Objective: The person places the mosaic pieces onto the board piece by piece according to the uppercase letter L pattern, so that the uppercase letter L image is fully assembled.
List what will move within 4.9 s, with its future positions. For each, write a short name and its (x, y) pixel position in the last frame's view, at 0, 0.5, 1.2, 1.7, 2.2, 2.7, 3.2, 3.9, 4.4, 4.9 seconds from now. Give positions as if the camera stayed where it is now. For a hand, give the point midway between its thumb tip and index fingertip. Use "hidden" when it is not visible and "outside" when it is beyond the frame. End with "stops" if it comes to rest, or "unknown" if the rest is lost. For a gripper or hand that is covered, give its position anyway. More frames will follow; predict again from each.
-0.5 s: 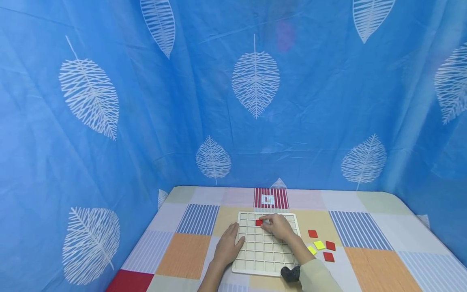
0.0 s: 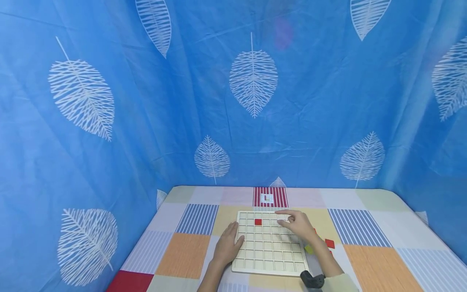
red square tile: (312, 232) (312, 232) (302, 224) (270, 220) (260, 228) stops
right hand: (278, 218) (313, 227) (305, 225) (273, 222) (262, 229) (261, 229) (263, 229) (290, 225) (327, 238) (332, 246)

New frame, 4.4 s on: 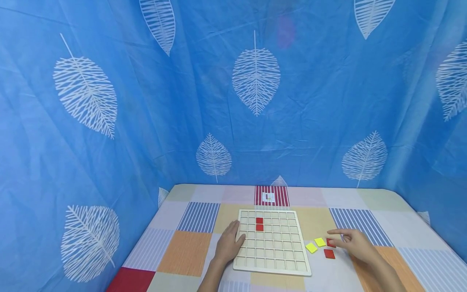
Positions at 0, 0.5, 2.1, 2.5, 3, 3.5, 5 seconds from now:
red square tile: (331, 243) (331, 242) (261, 233) stops
right hand: (330, 238) (334, 246) (264, 235) (262, 236) (262, 236) (285, 233) (331, 254)

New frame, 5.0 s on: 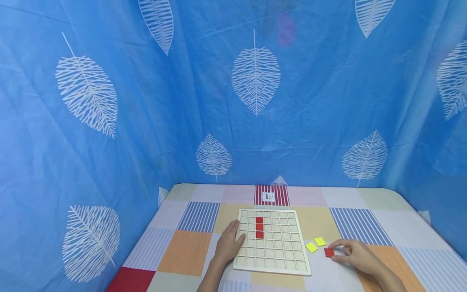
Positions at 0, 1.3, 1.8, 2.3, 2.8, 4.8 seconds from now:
red square tile: (329, 252) (261, 241) stops
yellow square tile: (320, 241) (320, 241) (320, 241) (320, 241) (320, 241) (269, 242)
right hand: (332, 254) (262, 243) (261, 244) (285, 237) (318, 238) (271, 244)

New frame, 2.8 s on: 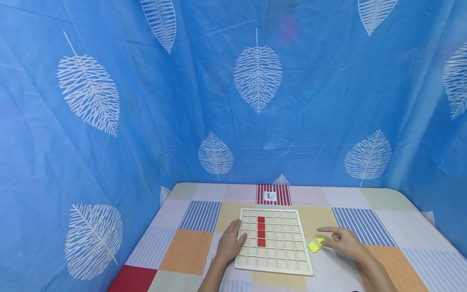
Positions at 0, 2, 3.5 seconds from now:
yellow square tile: (320, 241) (270, 241) (270, 242)
right hand: (320, 238) (273, 244) (316, 248)

